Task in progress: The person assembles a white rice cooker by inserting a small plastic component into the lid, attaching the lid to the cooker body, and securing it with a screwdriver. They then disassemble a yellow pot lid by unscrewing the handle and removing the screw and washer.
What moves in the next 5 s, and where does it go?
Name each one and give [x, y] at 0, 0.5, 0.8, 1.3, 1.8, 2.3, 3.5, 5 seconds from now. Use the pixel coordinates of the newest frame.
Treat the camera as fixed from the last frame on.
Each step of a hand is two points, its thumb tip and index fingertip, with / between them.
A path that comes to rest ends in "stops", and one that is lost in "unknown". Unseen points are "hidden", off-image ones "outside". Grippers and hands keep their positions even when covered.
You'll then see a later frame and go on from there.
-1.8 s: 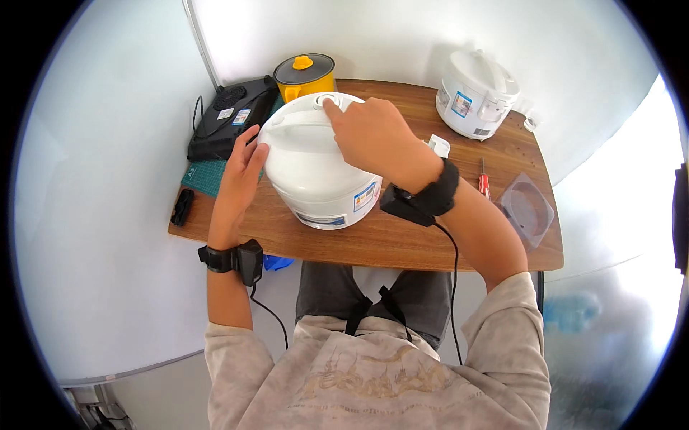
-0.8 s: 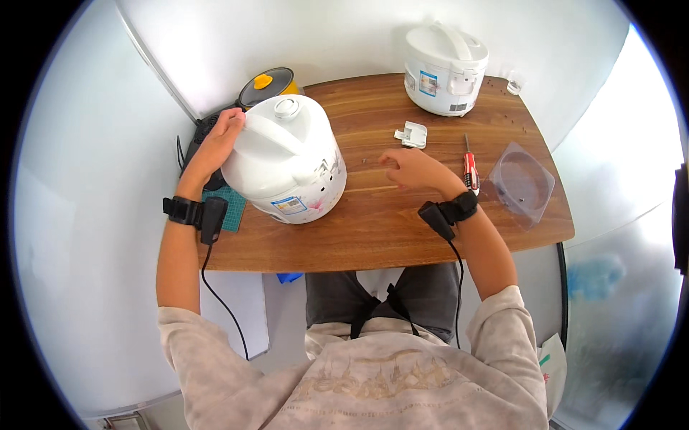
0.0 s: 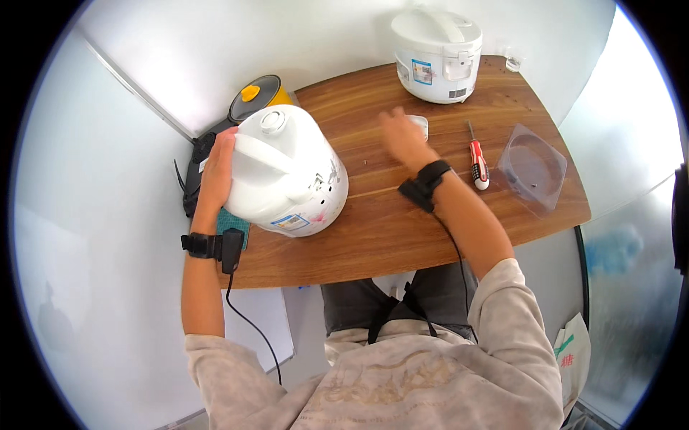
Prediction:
white plastic hinge cover: [420, 127] [390, 120] [368, 188] [329, 194] [325, 195] [324, 195] [327, 185] [321, 181]
small silver screw: [365, 162] [365, 162] [365, 162] [365, 162] [365, 162] [365, 162] [365, 162] [326, 176]
left hand: [226, 134]/[239, 130] [229, 135]/[241, 130] [229, 134]/[242, 129] [228, 134]/[240, 129] [228, 134]/[241, 129] [227, 135]/[239, 129] [305, 166]/[303, 146] [313, 185]/[320, 168]
right hand: [387, 134]/[384, 126] [396, 120]/[395, 115] [378, 151]/[362, 154] [319, 219]/[337, 164] [311, 214]/[336, 160] [310, 213]/[329, 173] [404, 169]/[403, 154] [332, 181]/[333, 174]

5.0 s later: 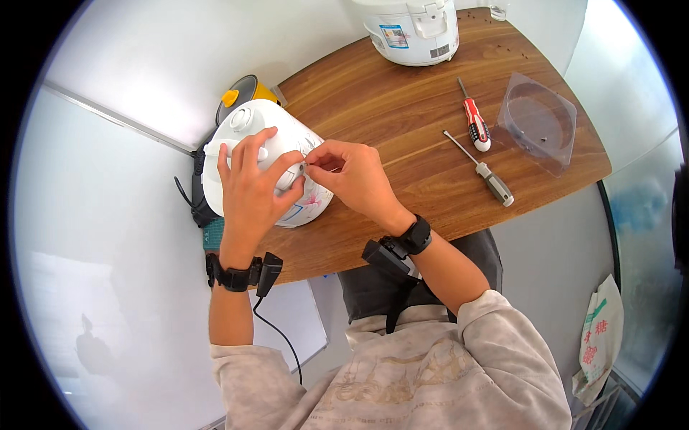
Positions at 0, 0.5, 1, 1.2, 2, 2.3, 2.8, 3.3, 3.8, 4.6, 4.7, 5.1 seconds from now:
gray-handled screwdriver: [484, 172] [484, 172] [484, 172] [484, 172] [484, 172] [484, 172] [484, 172] [482, 171] [380, 192] [432, 167] [397, 149] [397, 149]
right hand: [311, 170]/[312, 163] [307, 172]/[310, 167] [309, 177]/[305, 167] [318, 199]/[301, 172] [313, 172]/[309, 165] [320, 172]/[314, 162] [464, 179]/[467, 159] [486, 186]/[489, 163] [385, 200]/[388, 185] [439, 171]/[444, 157] [447, 156]/[454, 140] [468, 133]/[477, 112]

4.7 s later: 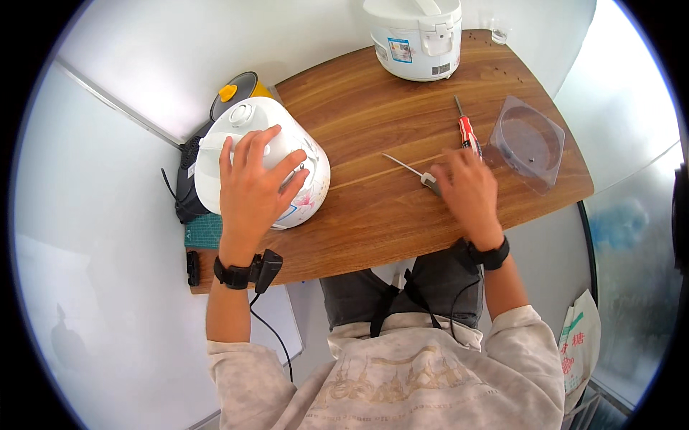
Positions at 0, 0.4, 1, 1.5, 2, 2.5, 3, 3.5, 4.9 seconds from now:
small silver screw: [303, 167] [303, 167] [303, 167] [304, 165] [301, 166] [343, 213] hidden hidden [343, 234]
stars-and-stripes screwdriver: [466, 131] [467, 130] [388, 179] [376, 181] [374, 182] [392, 190] [414, 198] [406, 215] [408, 248]
left hand: [299, 172]/[298, 157] [298, 171]/[300, 155] [298, 173]/[299, 153] [298, 174]/[299, 153] [297, 172]/[298, 153] [296, 170]/[299, 148] [373, 250]/[368, 236] [367, 245]/[362, 237] [338, 238]/[332, 218]
right hand: [441, 169]/[449, 155] [461, 149]/[471, 130] [398, 192]/[405, 176] [389, 195]/[395, 177] [388, 194]/[394, 177] [405, 199]/[411, 183] [423, 217]/[432, 201] [418, 230]/[425, 212] [423, 260]/[425, 240]

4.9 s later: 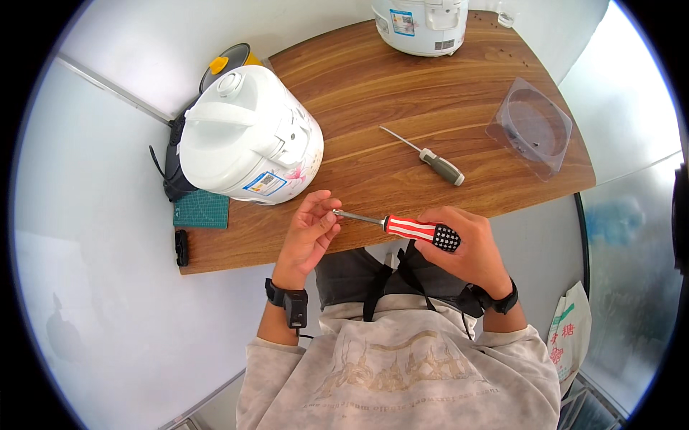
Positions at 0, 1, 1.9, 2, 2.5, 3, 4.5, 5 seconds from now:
small silver screw: [336, 212] [323, 203] [294, 137] stops
stars-and-stripes screwdriver: [406, 228] [412, 219] [373, 156] [371, 156] [365, 151] [365, 149] [359, 155] [356, 148]
left hand: [330, 216]/[325, 195] [325, 226]/[312, 190] [250, 109]/[248, 95] [250, 110]/[248, 96] [263, 117]/[251, 97] [275, 146]/[252, 99] stops
right hand: [421, 242]/[423, 220] [428, 235]/[430, 209] [388, 171]/[393, 154] [386, 170]/[392, 153] [401, 172]/[400, 139] [392, 166]/[411, 141] [388, 169]/[398, 152] [389, 164]/[406, 149]

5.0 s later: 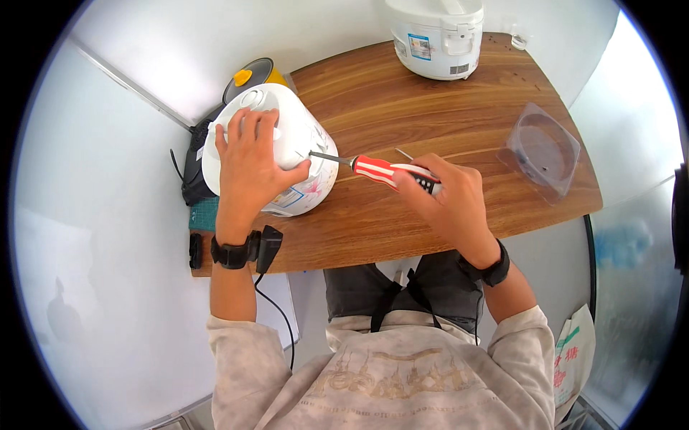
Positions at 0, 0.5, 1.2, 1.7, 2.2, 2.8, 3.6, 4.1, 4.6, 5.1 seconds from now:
stars-and-stripes screwdriver: [372, 169] [372, 169] [375, 177] [372, 177] [380, 179] [379, 179] [373, 162] [373, 171] [376, 175] [383, 181]
right hand: [402, 186]/[418, 172] [399, 190]/[410, 167] [392, 190]/[400, 178] [387, 191]/[392, 176] [391, 192]/[391, 160] [381, 191]/[390, 166] [383, 175]/[385, 160] [377, 186]/[382, 164] [370, 188]/[386, 171] [374, 193]/[377, 183]

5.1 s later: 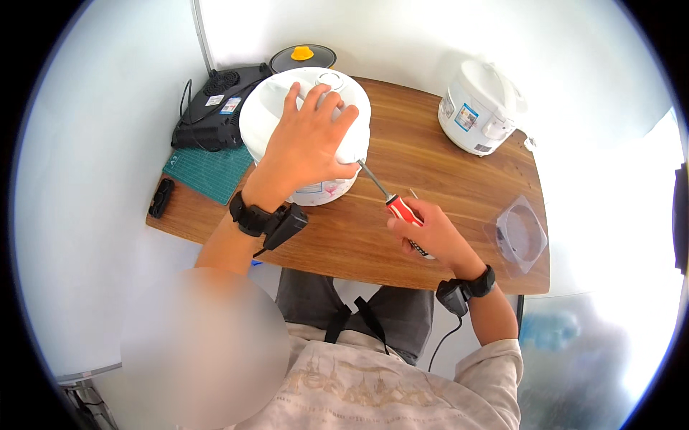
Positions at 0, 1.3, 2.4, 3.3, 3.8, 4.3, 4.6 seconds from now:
white rice cooker with pink flower print: [307, 134] [303, 134] [316, 135] [333, 125] [398, 94] [413, 78] [410, 77]
white plastic hinge cover: [351, 162] [348, 161] [343, 172] [354, 170] [421, 121] [431, 100] [427, 96]
stars-and-stripes screwdriver: [404, 213] [398, 221] [402, 256] [413, 256] stops
left hand: [348, 161]/[351, 113] [346, 162]/[350, 117] [303, 106]/[327, 97] [308, 170]/[255, 119] [384, 120]/[339, 74] [399, 96]/[360, 62] [395, 91]/[360, 58]
right hand: [394, 221]/[394, 212] [405, 202]/[389, 223] [396, 259]/[399, 255] [410, 251]/[404, 256] stops

